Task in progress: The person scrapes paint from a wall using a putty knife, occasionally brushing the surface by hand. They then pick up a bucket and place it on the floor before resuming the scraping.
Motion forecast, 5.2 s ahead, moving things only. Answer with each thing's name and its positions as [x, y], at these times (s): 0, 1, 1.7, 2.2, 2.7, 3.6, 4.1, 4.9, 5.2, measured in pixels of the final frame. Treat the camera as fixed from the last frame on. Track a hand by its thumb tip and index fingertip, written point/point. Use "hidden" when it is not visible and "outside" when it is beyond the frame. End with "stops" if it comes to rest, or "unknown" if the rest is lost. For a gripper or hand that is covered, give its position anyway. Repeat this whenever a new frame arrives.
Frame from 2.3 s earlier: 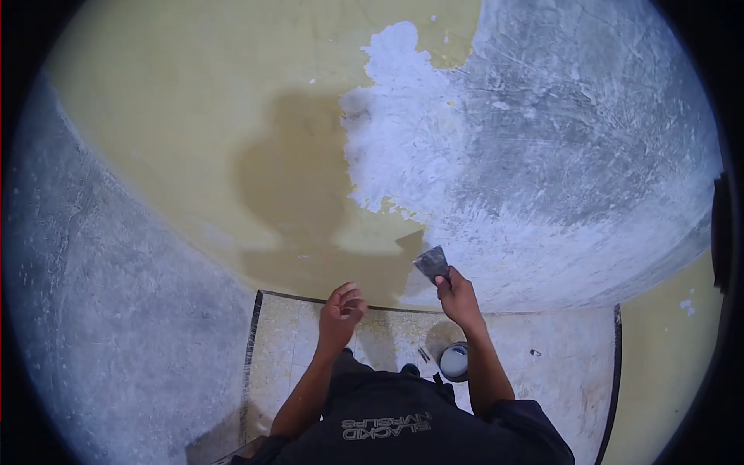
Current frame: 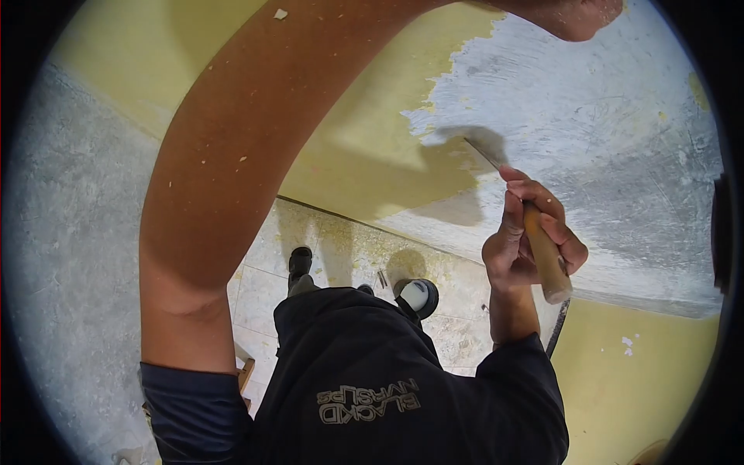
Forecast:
putty knife with wooden handle: [522, 203] [518, 213] [504, 211] [500, 207] [535, 211] [512, 201] [523, 203] [500, 191] [525, 193]
right hand: [513, 204]/[550, 216] [499, 209]/[532, 223] [492, 213]/[523, 226] [480, 201]/[511, 211] [523, 214]/[560, 230] [499, 197]/[533, 213] [506, 199]/[541, 218] [489, 183]/[520, 194] [498, 169]/[525, 182]

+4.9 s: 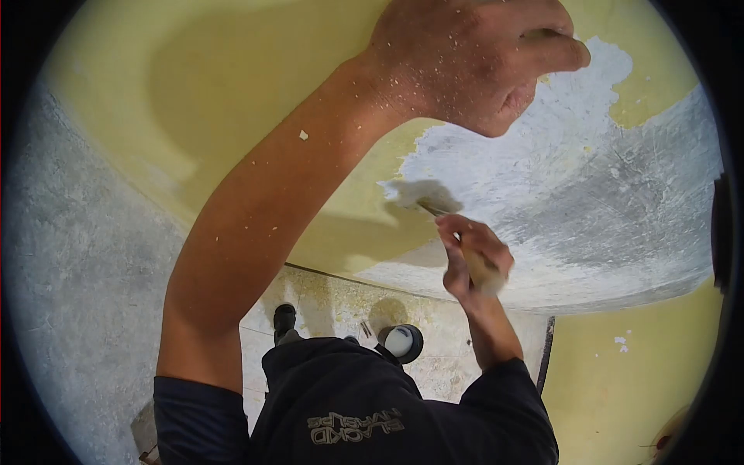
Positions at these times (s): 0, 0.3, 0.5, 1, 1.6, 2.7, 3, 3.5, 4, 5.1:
putty knife with wooden handle: [458, 237] [477, 236] [460, 240] [449, 291] [435, 242] [442, 245] [441, 245] [435, 246] [422, 236] [476, 254]
left hand: [519, 50]/[563, 51] [522, 46]/[564, 49] [518, 41]/[563, 45] [411, 212]/[456, 212] [326, 268]/[317, 236] [298, 279]/[288, 247] [296, 283]/[286, 251] [298, 283]/[289, 252] [296, 283]/[286, 252] [329, 288]/[323, 254]
right hand: [449, 232]/[473, 237] [455, 221]/[475, 229] [438, 240]/[456, 242] [449, 293]/[456, 285] [416, 242]/[429, 238] [429, 256]/[442, 253] [428, 256]/[439, 260] [421, 259]/[434, 258] [410, 250]/[422, 250] [458, 264]/[473, 261]

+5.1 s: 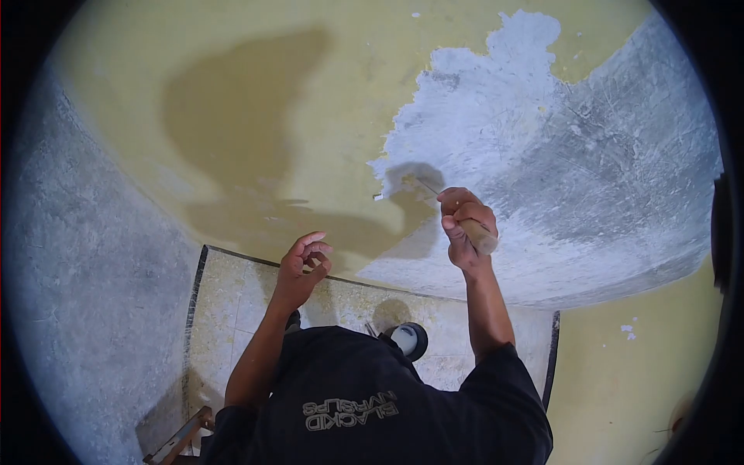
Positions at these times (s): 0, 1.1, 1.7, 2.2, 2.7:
putty knife with wooden handle: [453, 210] [417, 207] [418, 212] [430, 287] [457, 336]
left hand: [328, 264]/[322, 233] [306, 267]/[297, 239] [311, 268]/[306, 240] [377, 226]/[378, 198] [383, 199]/[375, 203]
right hand: [439, 220]/[452, 217] [409, 201]/[422, 207] [393, 199]/[409, 212] [427, 284]/[426, 286] [461, 332]/[457, 333]

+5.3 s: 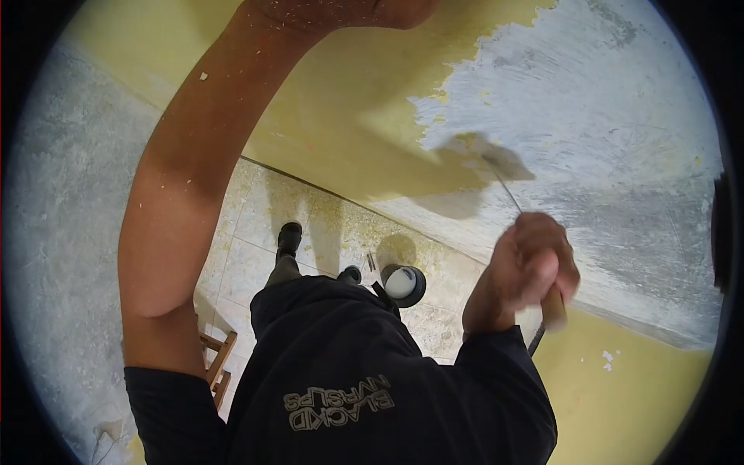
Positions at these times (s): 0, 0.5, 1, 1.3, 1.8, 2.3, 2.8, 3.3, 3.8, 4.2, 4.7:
putty knife with wooden handle: [527, 228] [524, 225] [522, 223] [520, 214] [528, 225] [521, 223] [513, 214] [521, 220] [504, 207] [507, 209] [535, 212]

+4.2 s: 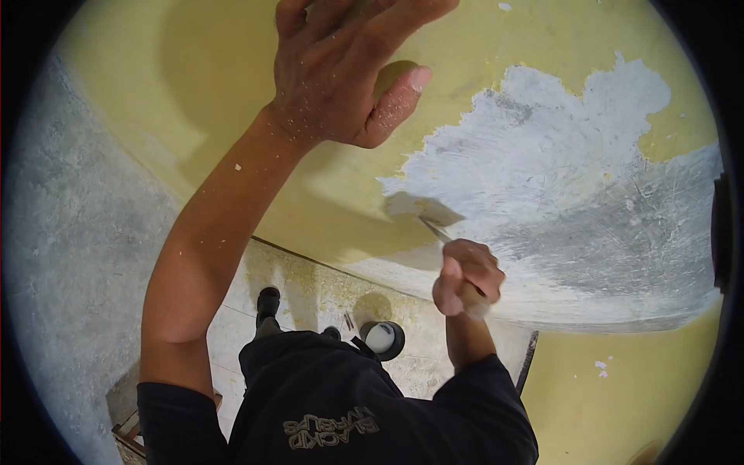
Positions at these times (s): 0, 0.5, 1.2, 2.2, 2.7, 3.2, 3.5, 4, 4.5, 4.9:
putty knife with wooden handle: [455, 251] [471, 249] [473, 250] [456, 246] [466, 244] [442, 241] [450, 233] [425, 232] [440, 243] [403, 231]
left hand: [416, 54]/outside [420, 57]/outside [415, 43]/outside [426, 67]/[446, 1] [419, 69]/[451, 7] [422, 63]/outside [417, 71]/[453, 7] [422, 60]/outside [426, 65]/[456, 8] [430, 67]/[459, 11]
right hand: [456, 258]/[468, 274] [469, 261]/[479, 275] [467, 264]/[472, 279] [446, 248]/[456, 263] [454, 250]/[460, 263] [429, 241]/[441, 255] [442, 242]/[449, 252] [421, 230]/[425, 244] [422, 236]/[425, 254] [396, 227]/[403, 240]

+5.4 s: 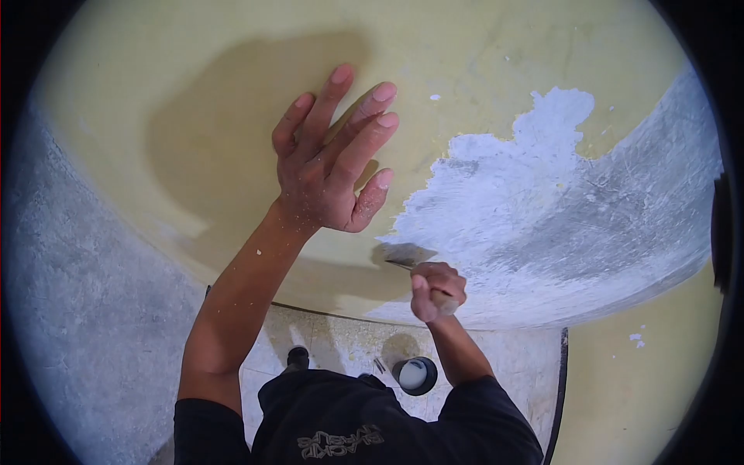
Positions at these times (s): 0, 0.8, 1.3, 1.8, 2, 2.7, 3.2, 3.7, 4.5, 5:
putty knife with wooden handle: [421, 277] [439, 321] [468, 387] [494, 337] [508, 306] [485, 281] stops
left hand: [384, 161]/[391, 113] [395, 243]/[408, 210] [401, 341]/[397, 318] [382, 334]/[353, 293] [363, 283]/[294, 250] [378, 228]/[333, 171] [394, 220]/[357, 154] stops
right hand: [418, 272]/[424, 283] [427, 314]/[431, 323] [466, 374]/[468, 387] [490, 329]/[492, 334] [513, 301]/[509, 311] [487, 286]/[495, 294] [475, 293]/[484, 298] [487, 293]/[493, 297] [483, 290]/[490, 293] [484, 286]/[491, 294]

